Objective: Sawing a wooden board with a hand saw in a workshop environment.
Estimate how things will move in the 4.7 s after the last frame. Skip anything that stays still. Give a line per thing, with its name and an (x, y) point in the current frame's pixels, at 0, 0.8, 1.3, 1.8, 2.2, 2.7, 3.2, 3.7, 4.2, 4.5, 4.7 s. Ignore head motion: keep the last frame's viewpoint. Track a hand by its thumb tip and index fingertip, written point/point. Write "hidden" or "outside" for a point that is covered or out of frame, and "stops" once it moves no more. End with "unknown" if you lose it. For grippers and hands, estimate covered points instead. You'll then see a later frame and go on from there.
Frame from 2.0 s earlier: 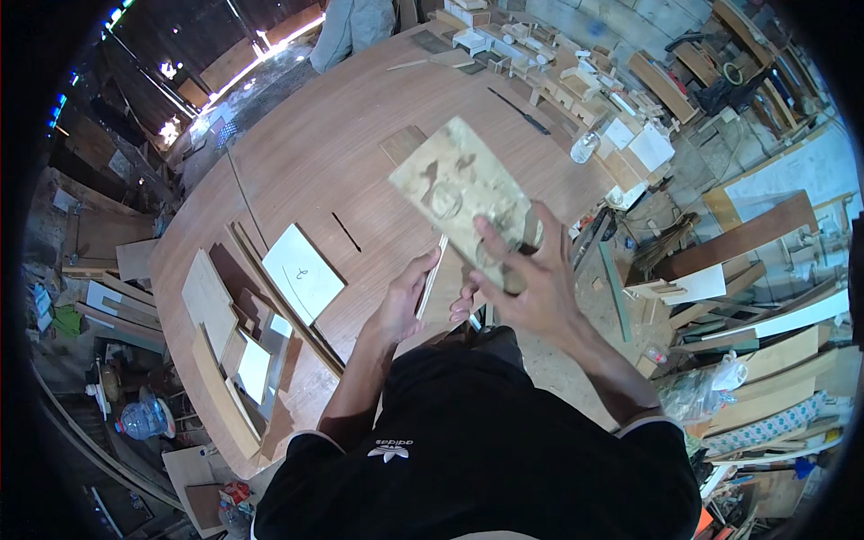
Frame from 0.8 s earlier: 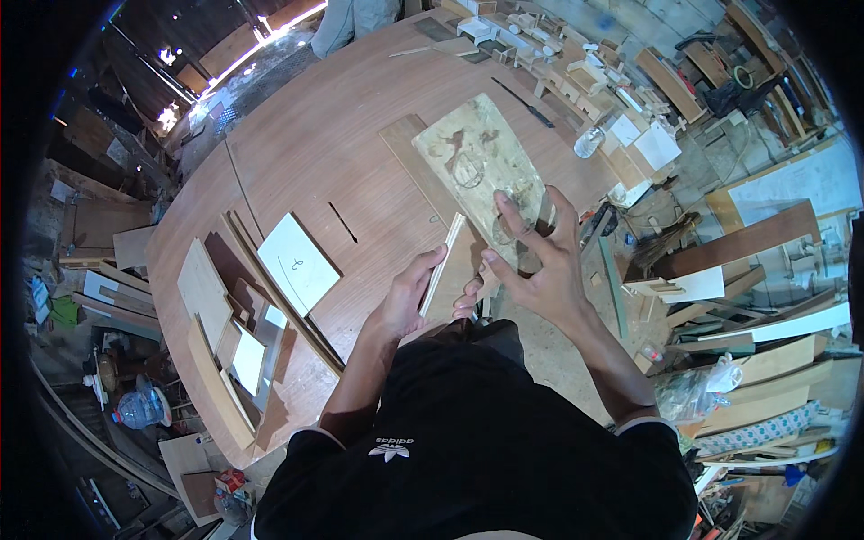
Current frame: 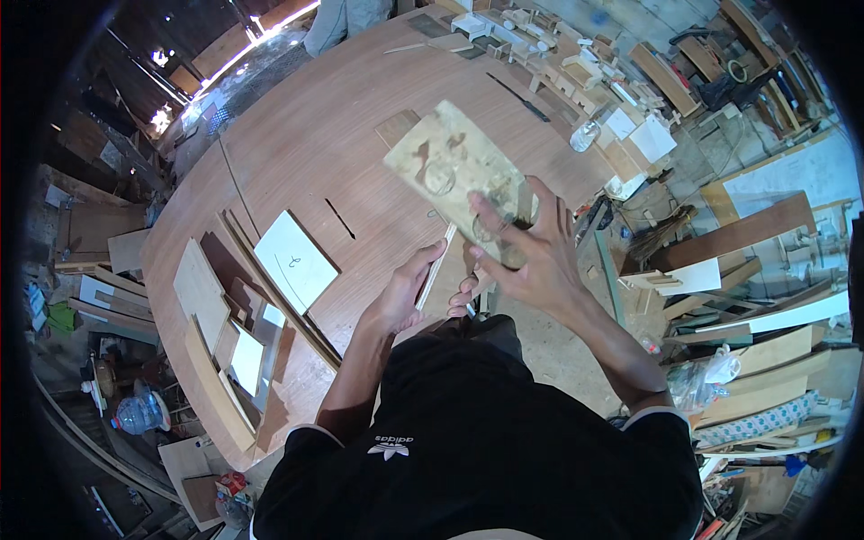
wooden sanding block with red sandpaper: (463, 184) (486, 154) (463, 177) (452, 173) (447, 144) (540, 184) (503, 229) (507, 236) (503, 217) (487, 220) (494, 218)
small plywood piece: (452, 274) (456, 259) (450, 274) (446, 276) (446, 272) (443, 257) (435, 265) (460, 248) (475, 304) (462, 313) (458, 294)
left hand: (441, 237)/(471, 260) (435, 234)/(473, 256) (440, 246)/(466, 267) (440, 240)/(460, 269) (437, 235)/(456, 261) (418, 237)/(467, 254) (426, 223)/(447, 224) (431, 240)/(444, 231) (463, 332)/(447, 331) (467, 300)/(461, 302) (461, 267)/(462, 285)
right hand: (482, 250)/(475, 198) (498, 231)/(506, 170) (478, 256)/(477, 201) (469, 249)/(469, 195) (462, 231)/(464, 173) (548, 218)/(550, 177) (538, 248)/(494, 237) (491, 282)/(482, 250) (520, 282)/(499, 234) (500, 287)/(486, 233) (493, 277)/(493, 223)

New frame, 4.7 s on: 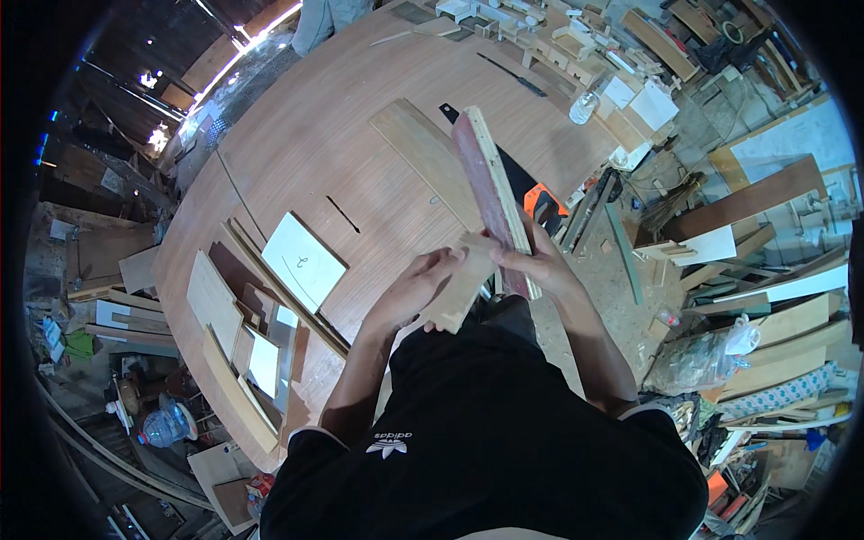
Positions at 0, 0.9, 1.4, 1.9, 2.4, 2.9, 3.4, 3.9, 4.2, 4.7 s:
wooden sanding block with red sandpaper: (493, 200) (483, 200) (486, 208) (450, 173) (455, 158) (500, 182) (469, 203) (460, 210) (459, 187) (464, 226)
small plywood piece: (462, 281) (423, 239) (424, 235) (413, 206) (435, 222) (407, 209) (412, 214) (413, 214) (419, 217) (387, 202)
left hand: (462, 253)/(466, 272) (405, 207)/(427, 218) (413, 199)/(433, 216) (408, 205)/(422, 222) (418, 212)/(429, 232) (380, 196)/(400, 200) (386, 202)/(396, 192) (407, 208)/(419, 210) (419, 210)/(433, 213) (370, 197)/(387, 201)
right hand: (496, 261)/(493, 205) (507, 277)/(500, 226) (510, 277)/(507, 222) (456, 254)/(473, 187) (460, 231)/(478, 165) (503, 254)/(517, 193) (476, 281)/(486, 218) (463, 286)/(479, 224) (458, 271)/(478, 204) (472, 294)/(484, 233)

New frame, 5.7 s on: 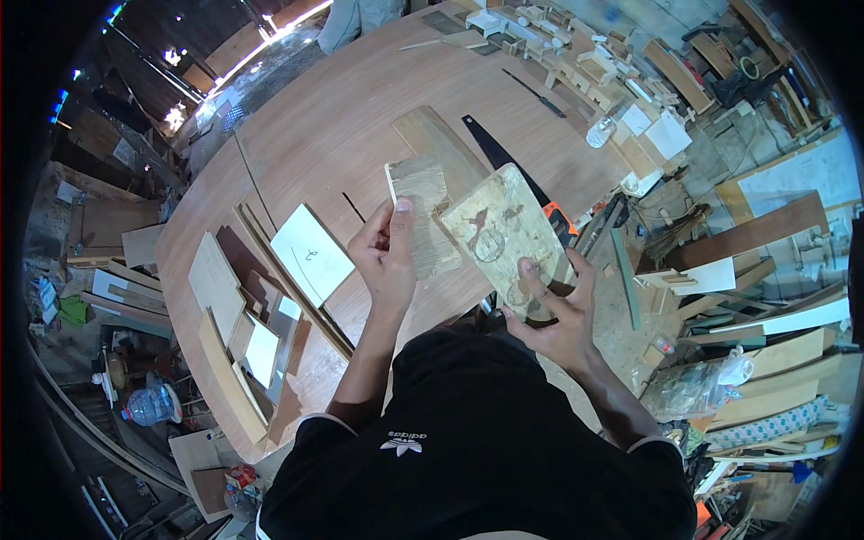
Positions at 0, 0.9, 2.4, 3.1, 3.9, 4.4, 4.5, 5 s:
wooden sanding block with red sandpaper: (508, 240) (502, 211) (506, 211) (512, 235) (501, 222) (477, 204) stops
small plywood piece: (424, 216) (442, 232) (442, 221) (432, 226) (421, 218) stops
left hand: (405, 202)/(414, 199) (420, 198)/(430, 197) (422, 197)/(429, 190) (420, 202)/(431, 204) (406, 195)/(415, 193) (400, 194)/(412, 194) (395, 192)/(406, 188) (400, 195)/(413, 191)
right hand: (511, 311)/(519, 263) (528, 295)/(527, 240) (530, 301)/(534, 245) (541, 310)/(541, 255) (540, 301)/(534, 243) (525, 296)/(521, 237) stops

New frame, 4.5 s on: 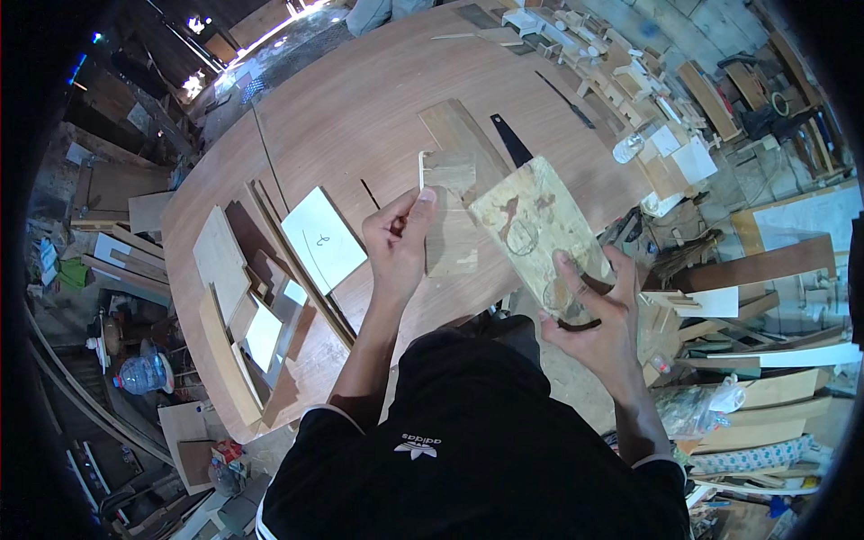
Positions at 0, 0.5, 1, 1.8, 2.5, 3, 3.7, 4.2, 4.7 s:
wooden sanding block with red sandpaper: (541, 239) (540, 236) (541, 238) (535, 237) (481, 272) (487, 292) (487, 292) (487, 292) (482, 272)
small plywood piece: (450, 215) (452, 217) (457, 223) (428, 207) (448, 256) (459, 252) (472, 255) (445, 255) (448, 262)
left hand: (428, 193)/(439, 189) (434, 197)/(446, 193) (440, 200)/(449, 196) (401, 187)/(413, 186) (453, 243)/(449, 233) (452, 263)/(452, 234) (471, 277)/(468, 239) (450, 258)/(443, 237) (433, 256)/(442, 247)
right hand: (550, 315)/(556, 257) (549, 317)/(554, 258) (550, 316)/(553, 259) (547, 313)/(550, 258) (471, 296)/(478, 262) (485, 244)/(485, 227) (486, 262)/(492, 254) (533, 265)/(536, 256) (472, 305)/(489, 260)

